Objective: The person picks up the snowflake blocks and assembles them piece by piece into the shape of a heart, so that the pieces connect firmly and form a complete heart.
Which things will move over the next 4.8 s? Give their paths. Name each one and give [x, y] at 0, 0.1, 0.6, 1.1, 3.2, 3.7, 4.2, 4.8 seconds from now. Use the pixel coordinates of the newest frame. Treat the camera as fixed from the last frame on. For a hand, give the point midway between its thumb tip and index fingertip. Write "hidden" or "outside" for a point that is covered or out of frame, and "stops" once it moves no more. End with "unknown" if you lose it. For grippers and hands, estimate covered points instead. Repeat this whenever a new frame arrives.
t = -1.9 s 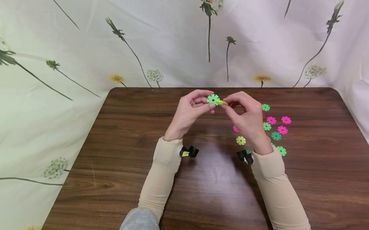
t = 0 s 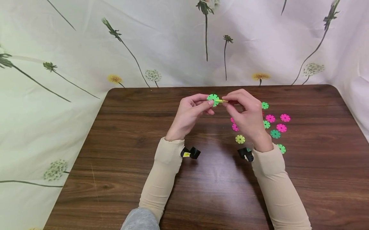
pink snowflake block: [232, 120] [232, 120] [232, 120] [232, 120] hidden hidden hidden [233, 98]

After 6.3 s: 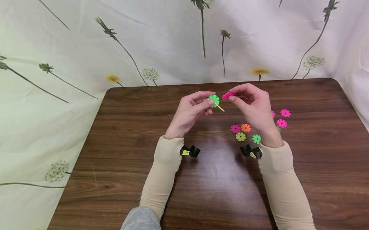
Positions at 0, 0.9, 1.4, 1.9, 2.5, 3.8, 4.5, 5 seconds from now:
light green snowflake block: [213, 101] [213, 104] [213, 105] [214, 106] [215, 107] [204, 97] stops
yellow snowflake block: [220, 108] [213, 113] [215, 114] [217, 115] [221, 116] [213, 94] stops
pink snowflake block: [228, 96] [224, 100] [223, 100] [217, 104] [221, 100] [200, 88] stops
right hand: [218, 95] [213, 100] [211, 102] [208, 105] [211, 100] unknown

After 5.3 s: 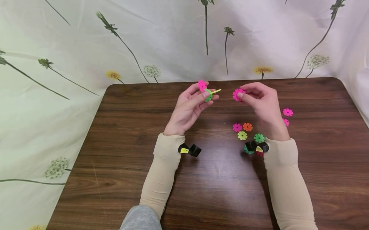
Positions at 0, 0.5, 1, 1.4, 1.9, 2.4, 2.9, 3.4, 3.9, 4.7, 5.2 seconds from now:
light green snowflake block: [207, 95] [211, 97] [212, 99] [212, 98] [211, 97] [210, 96] [210, 96] [210, 98] [213, 99] [216, 96] [217, 97]
yellow snowflake block: [216, 91] [219, 95] [221, 97] [221, 97] [220, 98] [220, 97] [220, 96] [221, 98] [222, 97] [225, 93] [226, 94]
pink snowflake block: [202, 86] [206, 88] [209, 89] [209, 88] [209, 88] [208, 87] [208, 87] [209, 90] [210, 90] stops
pink snowflake block: [239, 95] [234, 94] [234, 93] [234, 94] [233, 94] [232, 94] [232, 95] [229, 95] [231, 94] [234, 90] [233, 91]
left hand: [197, 89] [200, 92] [203, 93] [203, 93] [203, 93] [201, 93] [202, 94] [203, 96] [205, 95] [206, 98] [205, 100]
right hand: [228, 93] [224, 89] [223, 89] [223, 90] [221, 90] [222, 90] [221, 91] [219, 91] [221, 89] [224, 85] [226, 84]

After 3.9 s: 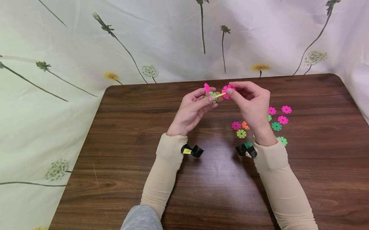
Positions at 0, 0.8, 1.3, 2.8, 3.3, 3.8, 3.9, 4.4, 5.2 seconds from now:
light green snowflake block: [211, 98] [214, 95] [214, 96] [206, 93] [203, 93] [202, 93] [202, 93] [201, 92] [204, 97]
yellow snowflake block: [220, 95] [223, 91] [223, 92] [213, 89] [211, 90] [210, 89] [210, 89] [211, 88] [212, 92]
pink snowflake block: [207, 89] [208, 86] [209, 88] [199, 86] [198, 87] [197, 84] [197, 84] [197, 83] [198, 88]
pink snowflake block: [228, 92] [231, 88] [231, 89] [221, 84] [219, 85] stops
red snowflake block: hidden hidden hidden hidden hidden [253, 107] [250, 101] [235, 93] [231, 92]
left hand: [203, 94] [203, 97] [203, 99] [194, 95] [191, 94] [195, 89] [196, 89] [195, 89] [200, 89]

